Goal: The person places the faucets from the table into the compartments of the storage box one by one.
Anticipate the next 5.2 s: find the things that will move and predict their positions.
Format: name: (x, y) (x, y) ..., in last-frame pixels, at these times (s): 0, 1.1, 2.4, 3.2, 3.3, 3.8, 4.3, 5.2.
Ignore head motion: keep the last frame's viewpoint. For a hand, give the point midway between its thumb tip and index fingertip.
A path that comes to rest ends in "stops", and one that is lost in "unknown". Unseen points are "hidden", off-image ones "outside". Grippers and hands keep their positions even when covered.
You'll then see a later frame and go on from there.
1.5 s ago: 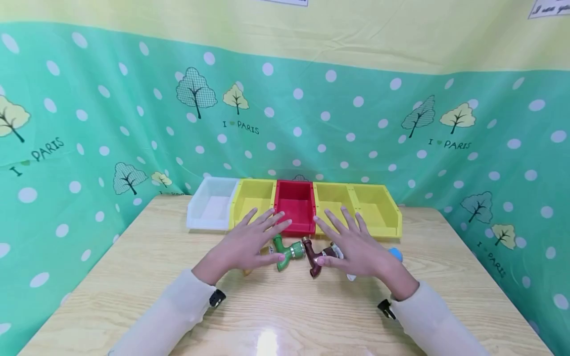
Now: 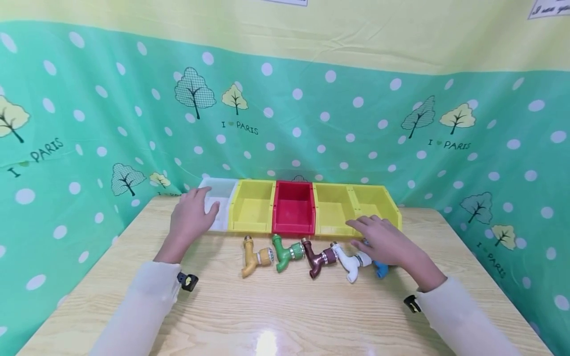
blue faucet: (382, 267) (382, 267) (372, 256) (381, 241) (380, 234) (376, 208) (367, 202) (363, 210)
left hand: (207, 196) (182, 205) stops
right hand: (347, 235) (375, 255) (376, 279) (385, 263) (385, 257) (378, 228) (368, 222) (363, 224)

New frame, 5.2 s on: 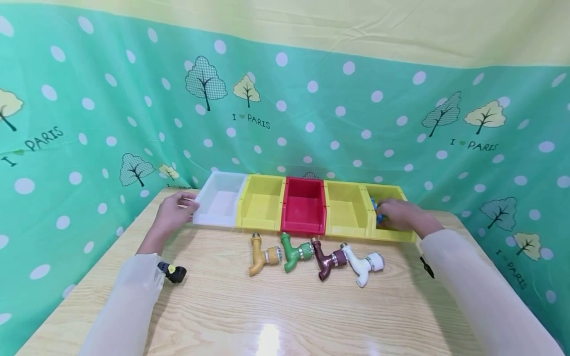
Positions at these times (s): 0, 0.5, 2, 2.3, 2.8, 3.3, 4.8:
white faucet: (363, 265) (363, 265) (363, 265) (357, 265) (356, 266) (356, 268) (349, 225)
right hand: (376, 226) (377, 228) (366, 258) (359, 271) (358, 281) (353, 288) (349, 246)

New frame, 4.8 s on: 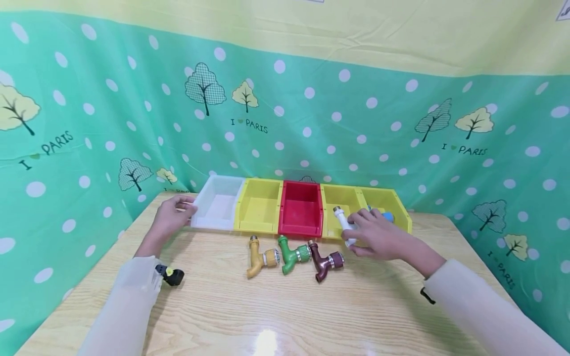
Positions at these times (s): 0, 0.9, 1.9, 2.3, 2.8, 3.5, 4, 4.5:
white faucet: (346, 226) (336, 210) (333, 209) (332, 212) (332, 213) (337, 215) stops
right hand: (346, 247) (333, 225) (329, 225) (327, 226) (327, 228) (335, 219) (335, 234) (327, 255)

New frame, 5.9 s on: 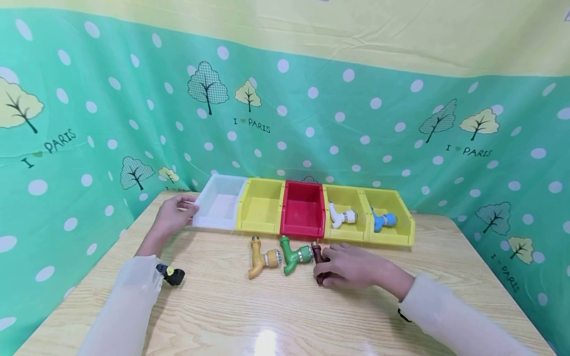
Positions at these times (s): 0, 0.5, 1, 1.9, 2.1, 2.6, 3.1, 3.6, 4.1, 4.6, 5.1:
dark brown faucet: (320, 263) (325, 260) (320, 246) (306, 214) (302, 206) (298, 201) (298, 202) (297, 209) (296, 212) stops
right hand: (317, 284) (322, 281) (319, 268) (304, 234) (300, 225) (292, 217) (288, 217) (288, 219) (288, 221) (289, 223) (289, 216)

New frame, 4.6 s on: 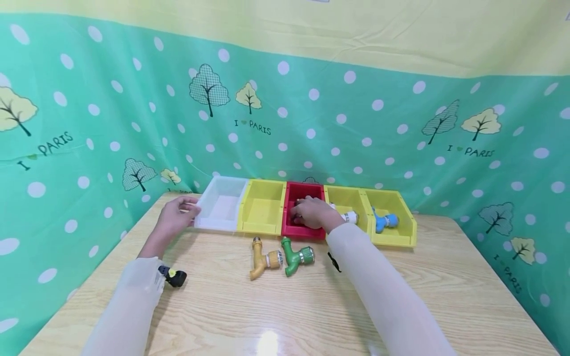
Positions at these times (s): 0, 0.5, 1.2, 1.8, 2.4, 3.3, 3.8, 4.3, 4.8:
left hand: (192, 205) (193, 206) (192, 205) (192, 205) (192, 205) (192, 205) (192, 200) (234, 214) (251, 247)
right hand: (290, 224) (290, 217) (306, 210) (338, 203) (383, 201) (414, 221) stops

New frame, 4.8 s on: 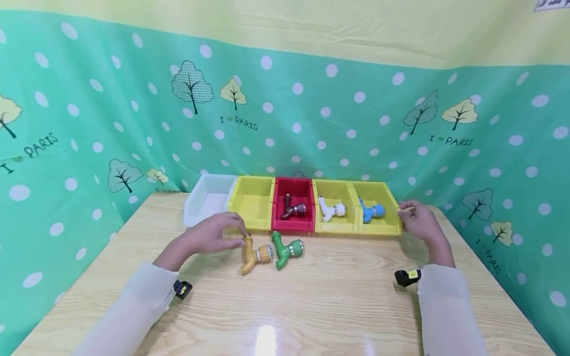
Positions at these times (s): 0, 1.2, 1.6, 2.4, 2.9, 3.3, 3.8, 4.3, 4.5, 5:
orange-yellow faucet: (255, 255) (260, 254) (261, 253) (256, 225) (255, 207) stops
left hand: (241, 243) (253, 273) (255, 273) (251, 242) (252, 224) (251, 220) (252, 214) (254, 215) stops

